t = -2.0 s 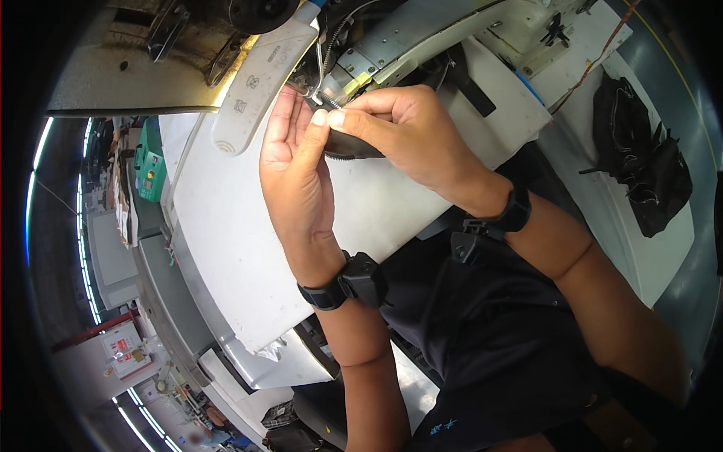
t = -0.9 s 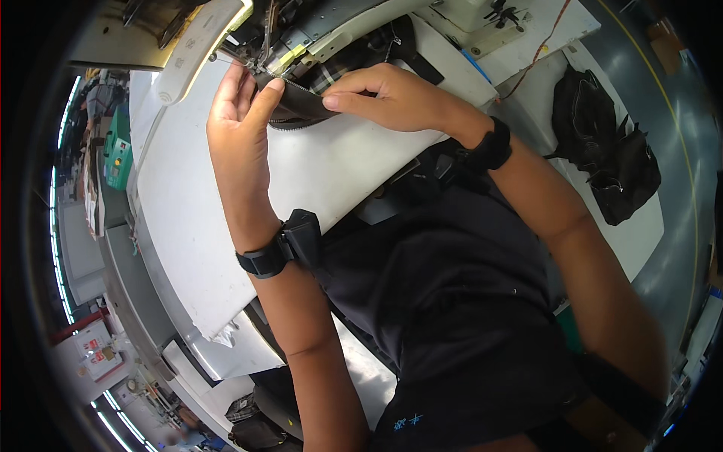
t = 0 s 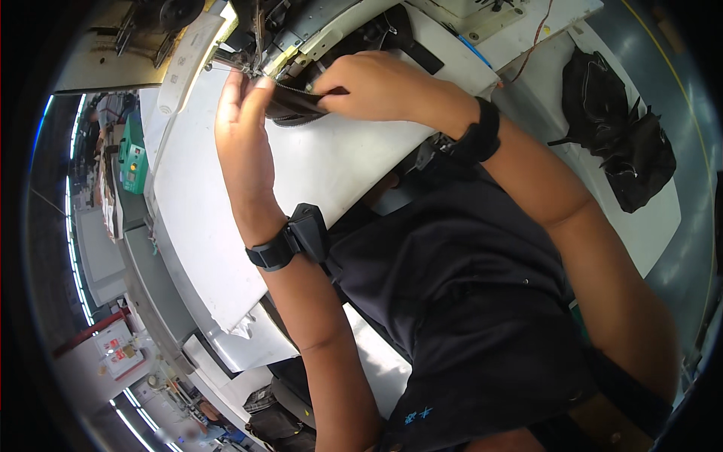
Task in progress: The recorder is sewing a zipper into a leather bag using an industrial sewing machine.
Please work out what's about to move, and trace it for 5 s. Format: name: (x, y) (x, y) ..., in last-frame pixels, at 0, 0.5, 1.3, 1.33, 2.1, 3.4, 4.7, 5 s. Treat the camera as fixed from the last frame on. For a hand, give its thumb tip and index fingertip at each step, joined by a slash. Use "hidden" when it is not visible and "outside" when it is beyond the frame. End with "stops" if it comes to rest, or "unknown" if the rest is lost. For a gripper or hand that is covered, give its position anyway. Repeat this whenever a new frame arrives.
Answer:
dark leather bag with zipper and plaid lining: (296, 99) (315, 97) (321, 111) (323, 108) (324, 110) (334, 104) (343, 127) (345, 130)
left hand: (261, 82)/(244, 66) (280, 92)/(244, 70) (293, 128)/(274, 107) (300, 132)/(283, 109) (316, 154)/(317, 123) (305, 160)/(310, 147) (323, 134)/(320, 128) (323, 138)/(320, 134)
right hand: (316, 105)/(320, 102) (340, 114)/(335, 107) (349, 146)/(349, 146) (349, 142)/(351, 144) (355, 150)/(347, 145) (348, 166)/(349, 159) (350, 150)/(348, 141) (354, 140)/(353, 146)

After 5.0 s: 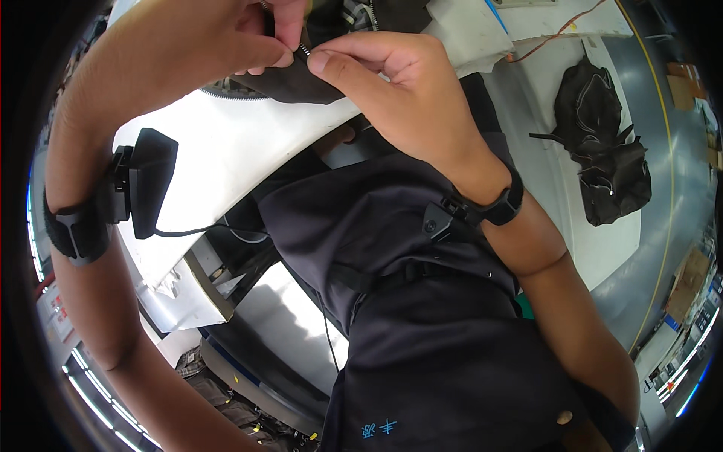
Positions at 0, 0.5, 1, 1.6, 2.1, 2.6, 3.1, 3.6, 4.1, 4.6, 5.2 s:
dark leather bag with zipper and plaid lining: (311, 51) (308, 37) (274, 15) (270, 10) (250, 8) (255, 17) (255, 13) (254, 13) (242, 2) (230, 8) outside
left hand: (277, 55)/(275, 50) (266, 53)/(267, 40) (237, 66)/(191, 35) (234, 71)/(209, 62) (166, 96)/(181, 97) (179, 91)/(212, 137) (173, 94)/(214, 146) (178, 87)/(219, 138) (177, 50)/(203, 93) (178, 19)/(192, 53) (212, 13)/(223, 47)
right hand: (319, 66)/(315, 76) (289, 85)/(297, 78) (279, 81)/(290, 89) (284, 92)/(299, 90) (259, 87)/(271, 116) (261, 94)/(277, 112) (261, 96)/(283, 109) (266, 82)/(285, 100) (246, 31)/(259, 54) outside/(239, 20) (242, 7)/(252, 31)

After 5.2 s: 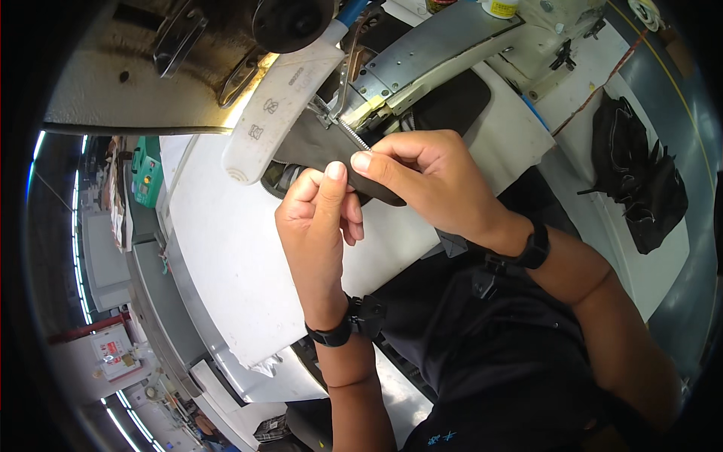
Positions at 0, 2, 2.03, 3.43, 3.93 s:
dark leather bag with zipper and plaid lining: (345, 145) (382, 165) (380, 165) (371, 163) (370, 159)
left hand: (333, 163)/(348, 193) (373, 192)/(355, 167) (374, 192)/(355, 166) (410, 218)/(397, 220) (413, 213)/(391, 202)
right hand: (362, 163)/(370, 179) (405, 238)/(407, 211) (404, 239)/(407, 210) (407, 201)/(403, 194) (414, 193)/(400, 182)

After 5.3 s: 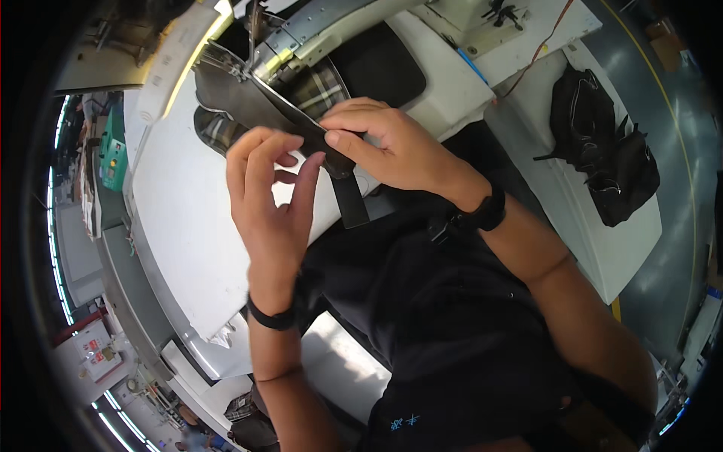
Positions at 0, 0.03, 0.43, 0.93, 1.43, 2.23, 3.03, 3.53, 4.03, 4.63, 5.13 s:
dark leather bag with zipper and plaid lining: (291, 107) (298, 109) (295, 127) (294, 126) (293, 125) (291, 124) (292, 123) (294, 124) (293, 118) (280, 125) (273, 120)
left hand: (314, 159)/(299, 141) (322, 168)/(305, 150) (335, 185)/(322, 165) (335, 185)/(321, 165) (334, 188)/(314, 168) (333, 186)/(315, 166) (338, 185)/(318, 166) (339, 181)/(320, 161) (344, 182)/(322, 161) (306, 187)/(280, 162) (309, 191)/(292, 152)
right hand: (328, 148)/(320, 133) (331, 153)/(323, 136) (332, 170)/(322, 140) (333, 169)/(324, 144) (324, 170)/(324, 148) (319, 166)/(326, 158) (323, 165)/(320, 143) (326, 161)/(327, 134) (325, 159)/(334, 144) (313, 176)/(325, 170) (312, 177)/(317, 173)

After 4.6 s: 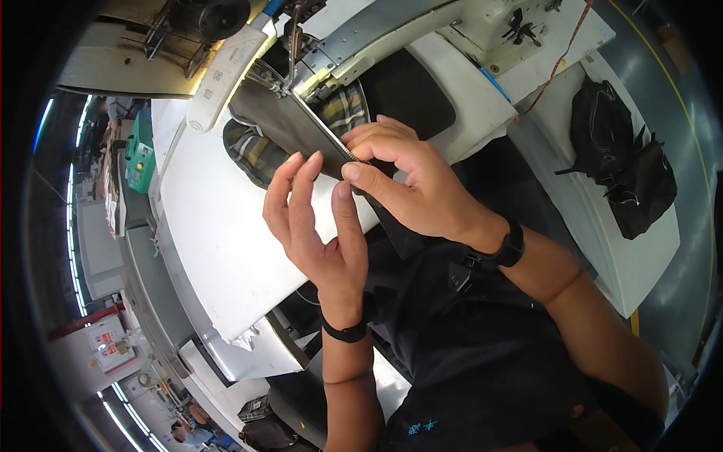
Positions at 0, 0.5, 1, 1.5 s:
left hand: (339, 186)/(316, 162) (342, 190)/(328, 152) (347, 196)/(335, 157) (344, 184)/(324, 142)

